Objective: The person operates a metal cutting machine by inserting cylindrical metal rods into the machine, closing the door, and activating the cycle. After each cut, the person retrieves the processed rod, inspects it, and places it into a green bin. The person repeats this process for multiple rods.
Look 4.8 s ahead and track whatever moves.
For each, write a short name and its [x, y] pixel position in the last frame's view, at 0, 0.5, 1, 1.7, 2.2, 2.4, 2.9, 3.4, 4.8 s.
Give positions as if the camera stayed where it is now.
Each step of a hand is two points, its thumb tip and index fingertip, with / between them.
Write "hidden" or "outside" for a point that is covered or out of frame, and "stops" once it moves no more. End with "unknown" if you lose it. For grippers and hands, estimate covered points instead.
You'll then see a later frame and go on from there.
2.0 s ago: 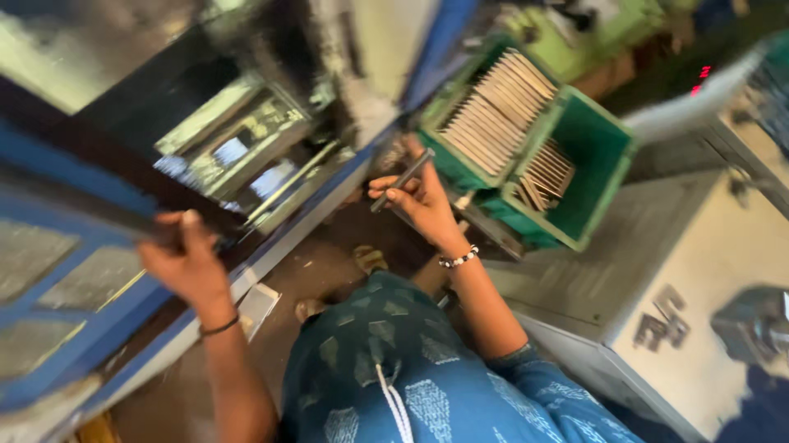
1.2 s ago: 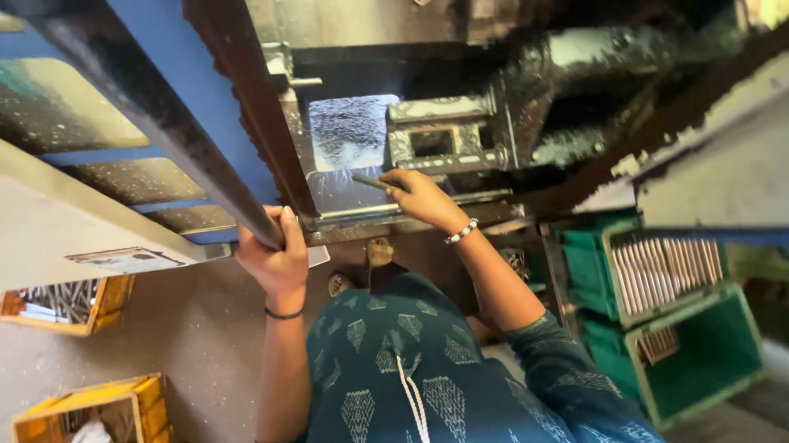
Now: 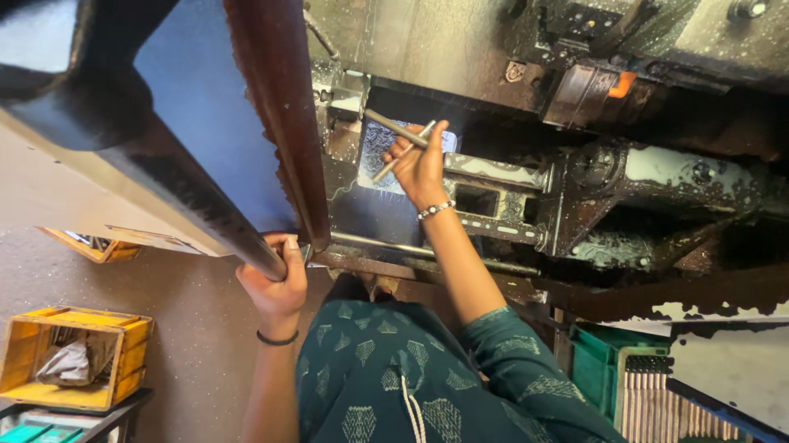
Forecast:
dull steel rod: [394, 128] [379, 119] [377, 117] [370, 124] hidden hidden hidden hidden hidden
shiny steel rod: [404, 151] [374, 156] [382, 169] [621, 439] outside outside outside outside outside
blue sliding machine door with windows and bar handle: [197, 135] [194, 144] [187, 144] [226, 200] [317, 195] [379, 215] [488, 238] [472, 270] [472, 270]
left hand: [289, 241]/[291, 238] [287, 239]/[288, 239] [286, 242]/[287, 242] [274, 232]/[281, 241] [401, 232]/[397, 226] [455, 252]/[442, 220] [543, 226]/[542, 190] outside outside
right hand: [449, 118]/[411, 130] [387, 98]/[376, 117] [366, 148]/[390, 121] [611, 382]/[592, 377] outside outside outside outside outside

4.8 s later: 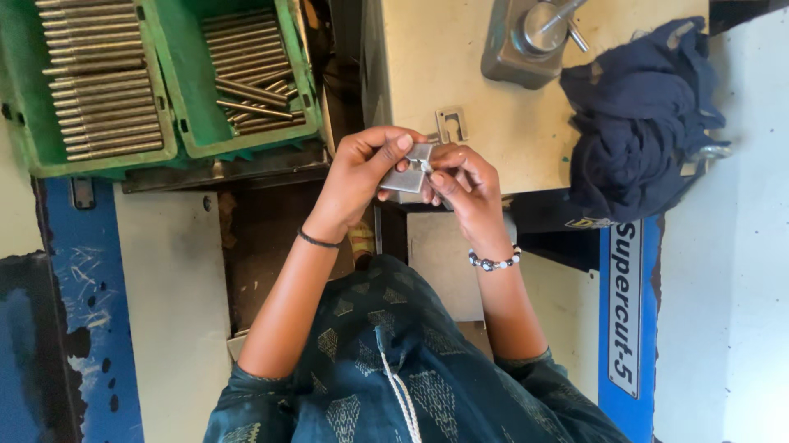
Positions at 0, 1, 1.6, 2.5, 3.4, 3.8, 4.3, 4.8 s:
shiny steel rod: [422, 169] [495, 159] [337, 55] hidden hidden hidden hidden hidden
flat slotted metal gauge: [407, 170] [419, 122] [426, 118] [437, 112] stops
bunch of steel rods: [108, 121] [108, 121] [108, 121] [108, 121] [102, 91] [90, 88] [91, 84] [145, 97]
left hand: [407, 138]/[423, 143] [425, 96]/[424, 99] [270, 97]/[261, 78] [78, 99]/[109, 112] [71, 106]/[52, 91] [85, 103]/[84, 92] [95, 95]/[75, 77] [158, 114]/[125, 71]
right hand: [437, 173]/[437, 170] [466, 145]/[477, 168] [319, 68]/[317, 65] [127, 149]/[61, 65] [116, 132]/[71, 78] [80, 105]/[58, 65] [65, 77]/[79, 37] [143, 66]/[141, 65]

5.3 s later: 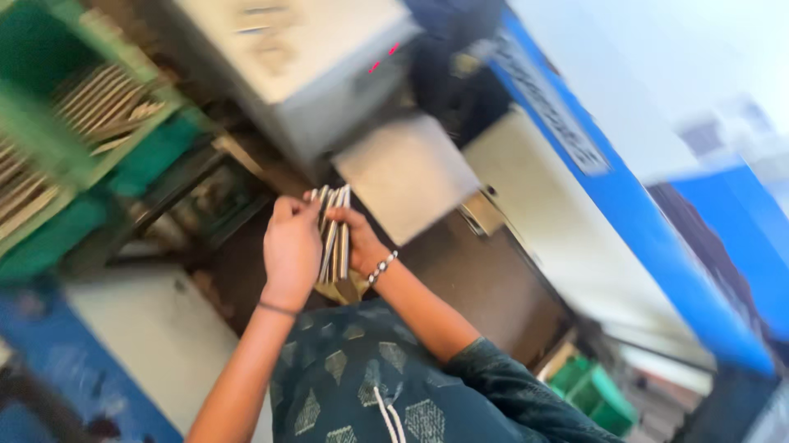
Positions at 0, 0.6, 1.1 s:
bunch of steel rods: [333, 236] [521, 367] outside
left hand: [315, 215]/[317, 203] [500, 356]/[508, 323] [577, 360]/[573, 344]
right hand: [327, 211]/[305, 195] [540, 357]/[529, 323] outside

